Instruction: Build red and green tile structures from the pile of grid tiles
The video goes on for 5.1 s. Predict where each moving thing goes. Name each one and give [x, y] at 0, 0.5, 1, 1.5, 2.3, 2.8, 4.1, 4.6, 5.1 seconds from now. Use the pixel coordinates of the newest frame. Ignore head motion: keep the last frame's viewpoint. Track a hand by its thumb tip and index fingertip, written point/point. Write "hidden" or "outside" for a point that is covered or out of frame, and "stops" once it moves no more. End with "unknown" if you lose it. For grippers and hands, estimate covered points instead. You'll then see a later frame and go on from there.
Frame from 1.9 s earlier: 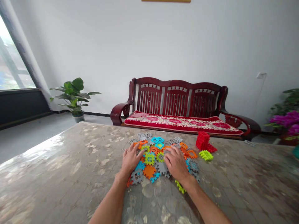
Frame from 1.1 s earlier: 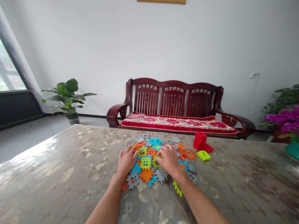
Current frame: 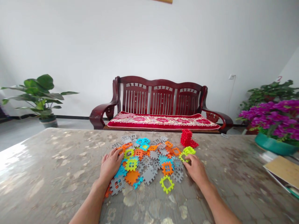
green four-pane window tile: [132, 164] [132, 164] [132, 164] [132, 164] [138, 160] [176, 149] [188, 147] stops
green open frame tile: [185, 156] [190, 149] [189, 149] [187, 149] hidden hidden hidden hidden hidden
right hand: [186, 162]/[185, 160] [192, 151]/[195, 146] [188, 152]/[195, 146] [184, 150]/[185, 145] [139, 166]/[138, 155] [177, 147]/[175, 146] [187, 146]/[193, 139] [187, 147]/[194, 141] [187, 149]/[193, 142]

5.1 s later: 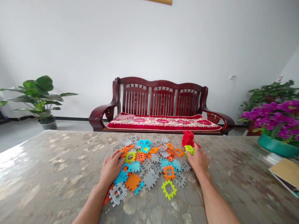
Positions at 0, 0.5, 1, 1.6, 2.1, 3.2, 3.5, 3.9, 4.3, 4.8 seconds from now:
green arch cutout tile: [130, 157] [130, 157] [130, 157] [130, 157] [132, 158] [171, 152] [184, 148] [192, 151] stops
right hand: [189, 151]/[195, 143] [190, 153]/[197, 145] [190, 152]/[197, 145] [149, 159]/[146, 153] [136, 158]/[136, 156] [171, 154]/[171, 152] [183, 150]/[185, 144] [191, 151]/[197, 145] [190, 153]/[198, 147] [190, 151]/[193, 143]

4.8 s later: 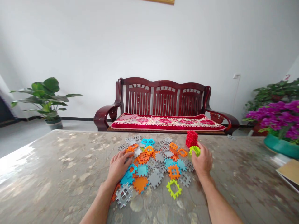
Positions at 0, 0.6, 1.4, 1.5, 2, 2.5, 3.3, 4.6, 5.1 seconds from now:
green cutout tile: [142, 148] [142, 148] [139, 150] [139, 150] [139, 150] [142, 148] [149, 158] [195, 147] [196, 150]
right hand: [194, 151]/[197, 143] [148, 158]/[145, 149] [143, 152]/[141, 154] [143, 152]/[141, 155] [143, 150]/[139, 151] [145, 150]/[143, 151] [147, 165]/[146, 154] [193, 149]/[195, 141] [196, 151]/[201, 144]

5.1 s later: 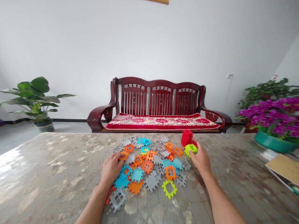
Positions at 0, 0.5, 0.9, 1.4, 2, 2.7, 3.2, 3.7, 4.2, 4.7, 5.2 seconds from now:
solid green tile: [145, 151] [145, 151] [145, 151] [145, 151] [145, 151] [143, 150] [145, 153] [143, 153] [172, 148] stops
right hand: [191, 150]/[196, 142] [189, 151]/[197, 144] [189, 149]/[196, 143] [190, 151]/[195, 143] [163, 153]/[160, 149] [143, 152]/[143, 151] [157, 144]/[154, 145] [144, 156]/[143, 154] [171, 147]/[170, 142] [173, 155]/[171, 149] [173, 152]/[174, 149]

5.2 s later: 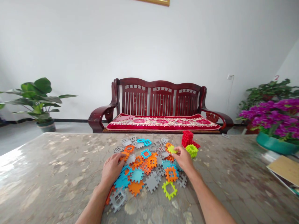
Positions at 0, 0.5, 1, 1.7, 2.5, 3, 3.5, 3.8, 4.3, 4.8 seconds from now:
green square frame tile: [170, 190] [170, 190] [170, 190] [170, 190] [169, 191] [167, 191] [163, 178] [164, 180] [162, 171] [195, 144]
solid green tile: [172, 150] [194, 145] [192, 148] [189, 149] hidden hidden hidden hidden hidden hidden
left hand: [122, 160]/[125, 156] [122, 160]/[125, 156] [122, 160]/[125, 156] [122, 160]/[125, 156] [114, 156]/[117, 153] stops
right hand: [174, 153]/[174, 149] [194, 147]/[199, 143] [192, 149]/[199, 143] [184, 149]/[184, 145] [171, 186]/[165, 189] [170, 184]/[161, 185] [172, 159]/[167, 156] [166, 178]/[162, 169] [163, 177]/[156, 165] [193, 143]/[195, 138]

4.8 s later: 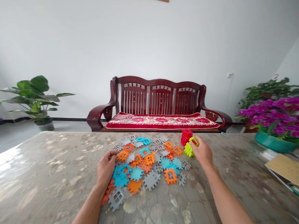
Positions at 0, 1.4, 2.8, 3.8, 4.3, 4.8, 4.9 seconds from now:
stack of green tiles: [190, 150] [191, 148] [202, 147] stops
right hand: [192, 141]/[194, 137] [190, 153]/[200, 145] [201, 152]/[209, 148] [211, 155]/[212, 148] [182, 151]/[179, 146] [178, 151]/[175, 150] [178, 151]/[175, 150]

